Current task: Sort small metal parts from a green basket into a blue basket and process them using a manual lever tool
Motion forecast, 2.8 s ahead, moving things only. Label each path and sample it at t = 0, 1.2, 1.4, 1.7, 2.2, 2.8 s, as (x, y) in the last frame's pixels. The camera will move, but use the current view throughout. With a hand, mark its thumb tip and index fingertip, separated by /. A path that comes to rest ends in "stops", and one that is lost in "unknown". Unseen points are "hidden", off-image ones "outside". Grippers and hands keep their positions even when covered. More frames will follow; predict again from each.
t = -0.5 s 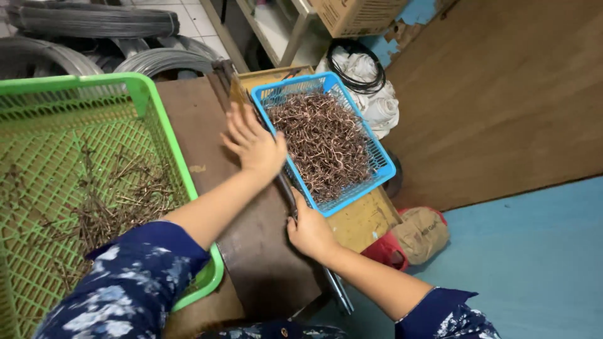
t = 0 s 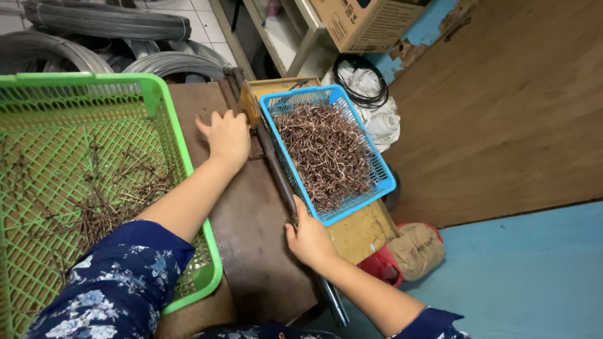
long steel lever handle: (290, 202) (301, 208) (291, 202) (290, 204) (281, 203) (281, 203)
small copper-colored wire pieces: (255, 157) (254, 163) (248, 216) hidden hidden hidden
left hand: (245, 127)/(242, 125) (240, 188)/(242, 184) (241, 212)/(239, 204) (262, 198)/(261, 191) (247, 188)/(201, 139) (163, 224)/(159, 197)
right hand: (289, 229)/(293, 199) (296, 230)/(302, 192) (290, 234)/(297, 190) (291, 232)/(295, 194) (290, 233)/(293, 194) (289, 217)/(293, 181)

